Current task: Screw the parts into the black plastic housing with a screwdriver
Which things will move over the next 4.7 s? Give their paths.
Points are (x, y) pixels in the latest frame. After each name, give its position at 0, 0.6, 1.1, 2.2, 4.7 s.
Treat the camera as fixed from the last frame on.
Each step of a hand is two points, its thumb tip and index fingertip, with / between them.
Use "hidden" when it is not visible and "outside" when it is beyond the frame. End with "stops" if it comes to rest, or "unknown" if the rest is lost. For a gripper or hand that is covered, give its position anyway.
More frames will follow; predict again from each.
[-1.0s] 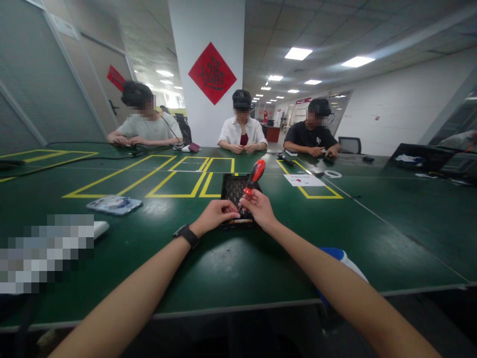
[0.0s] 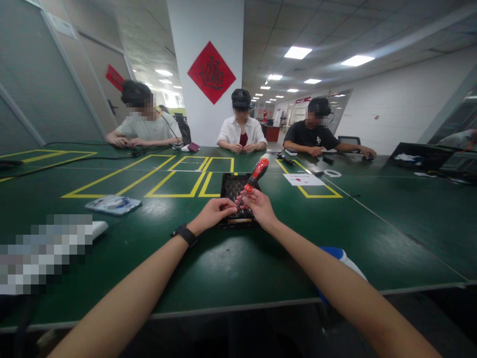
red and black screwdriver: (253, 179) (253, 179) (251, 179) hidden (275, 192)
left hand: (237, 211)/(237, 211) (239, 214)/(235, 214) (238, 212)/(238, 212) (229, 198)/(227, 196) (235, 208)/(236, 202)

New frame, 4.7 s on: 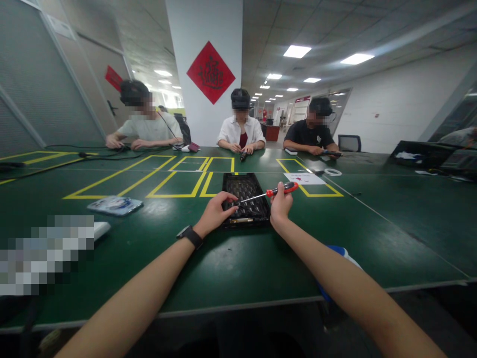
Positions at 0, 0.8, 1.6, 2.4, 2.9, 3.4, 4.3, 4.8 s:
red and black screwdriver: (276, 191) (276, 191) (274, 190) (271, 201) (273, 198) (278, 188) (275, 189) (280, 190)
left hand: (237, 207)/(238, 201) (235, 201)/(235, 207) (234, 200)/(233, 208) (226, 194)/(229, 204) (229, 197)/(234, 203) (238, 205)/(246, 211) stops
right hand: (282, 185)/(276, 190) (283, 183)/(278, 193) (281, 183)/(277, 192) (252, 195)/(252, 200) (253, 191)/(248, 201) (264, 186)/(260, 203) (260, 187)/(258, 204) (265, 186)/(261, 201)

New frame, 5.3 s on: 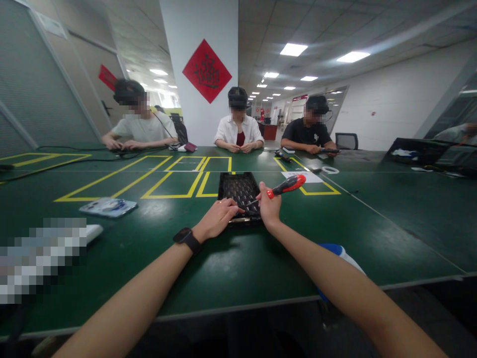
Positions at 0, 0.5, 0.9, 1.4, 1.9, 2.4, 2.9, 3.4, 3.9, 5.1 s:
red and black screwdriver: (279, 190) (281, 189) (284, 188) (275, 185) (272, 183) (263, 178) (257, 174) stops
left hand: (237, 207)/(245, 212) (236, 206)/(245, 207) (218, 206)/(223, 195) (224, 202)/(228, 196) (245, 208)/(246, 208) (241, 205)/(244, 205) (241, 206)/(242, 206) (242, 207)/(245, 207) (243, 208)/(244, 207) (240, 199)/(243, 203)
right hand: (264, 185)/(260, 199) (267, 183)/(261, 196) (269, 181)/(264, 192) (258, 185)/(257, 197) (252, 187)/(253, 193) (247, 191)/(242, 186) (247, 192)/(244, 185) (247, 191)/(243, 187) (244, 195)/(244, 190) (244, 194)/(248, 193)

